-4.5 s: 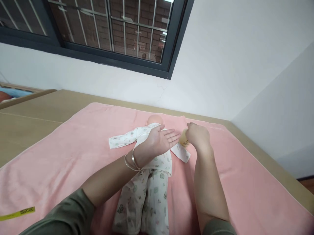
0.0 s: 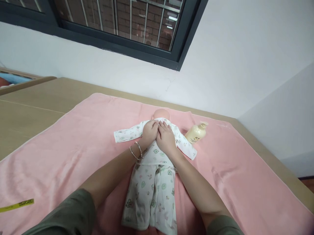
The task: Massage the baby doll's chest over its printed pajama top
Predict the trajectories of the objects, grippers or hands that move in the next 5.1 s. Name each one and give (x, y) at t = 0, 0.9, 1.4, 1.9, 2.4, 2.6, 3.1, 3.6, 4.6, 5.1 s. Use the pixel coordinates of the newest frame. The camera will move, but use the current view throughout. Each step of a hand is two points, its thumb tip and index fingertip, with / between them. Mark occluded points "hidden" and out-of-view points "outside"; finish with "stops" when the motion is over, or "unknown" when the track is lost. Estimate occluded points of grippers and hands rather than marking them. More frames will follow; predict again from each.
left hand: (157, 122)/(160, 126) (156, 123)/(161, 125) (156, 124)/(160, 123) (155, 124)/(160, 123) (156, 127)/(158, 121) (159, 127)/(158, 122) (163, 132)/(162, 124) (162, 135)/(163, 127) (157, 126)/(159, 123) (158, 126)/(158, 122)
right hand: (158, 130)/(156, 123) (158, 131)/(156, 123) (160, 127)/(161, 121) (160, 127)/(163, 121) (162, 127)/(164, 121) (163, 129)/(165, 123) (167, 126)/(165, 124) (167, 127)/(163, 127) (160, 132)/(163, 124) (165, 128)/(165, 122)

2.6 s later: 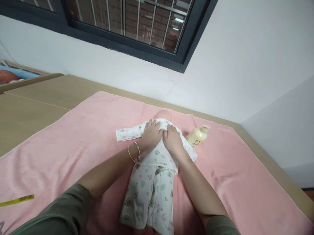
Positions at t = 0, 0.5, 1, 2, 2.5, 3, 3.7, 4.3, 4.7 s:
left hand: (160, 128)/(160, 123) (164, 133)/(164, 125) (163, 136)/(164, 128) (159, 127)/(160, 124) (159, 127)/(160, 123) (161, 129)/(160, 123) (159, 129)/(160, 127) (160, 130)/(161, 127) (160, 129)/(161, 125)
right hand: (164, 130)/(166, 124) (168, 127)/(166, 125) (168, 128)/(165, 128) (162, 134)/(165, 125) (166, 129)/(167, 123) (167, 129)/(165, 124) (164, 132)/(164, 127) (166, 130)/(167, 125) (164, 133)/(162, 130)

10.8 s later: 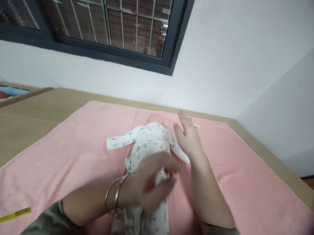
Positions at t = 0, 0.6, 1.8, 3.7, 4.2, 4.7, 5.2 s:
baby doll in printed pajamas: (150, 151) (150, 151) (150, 151) (150, 151) (146, 163) stops
right hand: (173, 123)/(174, 111) (193, 132)/(188, 129) (142, 172)/(152, 134) (145, 165)/(159, 137) (146, 138)/(145, 127) (148, 138)/(150, 129) (152, 134)/(154, 127)

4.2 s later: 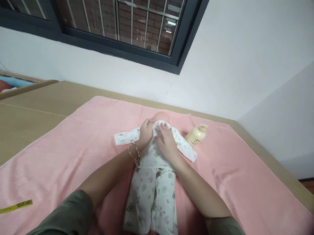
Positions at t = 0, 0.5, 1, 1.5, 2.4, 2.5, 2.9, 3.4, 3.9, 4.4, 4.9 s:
left hand: (151, 119)/(155, 119) (151, 124)/(155, 125) (152, 125)/(155, 124) (155, 128)/(157, 124) (159, 131)/(158, 126) (158, 129)/(158, 126) (161, 135)/(160, 126) (161, 133)/(159, 125) (158, 128)/(158, 125) (159, 129)/(159, 125) (160, 133)/(162, 128)
right hand: (157, 136)/(155, 125) (157, 136)/(159, 127) (161, 132)/(162, 125) (160, 132)/(158, 125) (165, 130)/(167, 126) (163, 134)/(166, 128) (167, 129)/(166, 125) (164, 131)/(163, 126) (162, 133)/(163, 127) (163, 134)/(163, 127) (165, 131)/(164, 127)

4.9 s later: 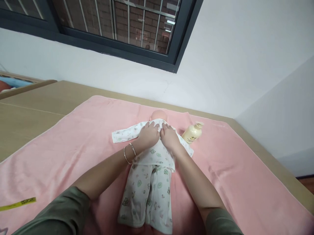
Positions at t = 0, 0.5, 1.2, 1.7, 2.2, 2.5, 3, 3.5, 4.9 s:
right hand: (162, 129)/(161, 125) (163, 127)/(162, 122) (158, 134)/(158, 127) (159, 131)/(158, 125) (162, 128)/(161, 125) (161, 132)/(157, 129) stops

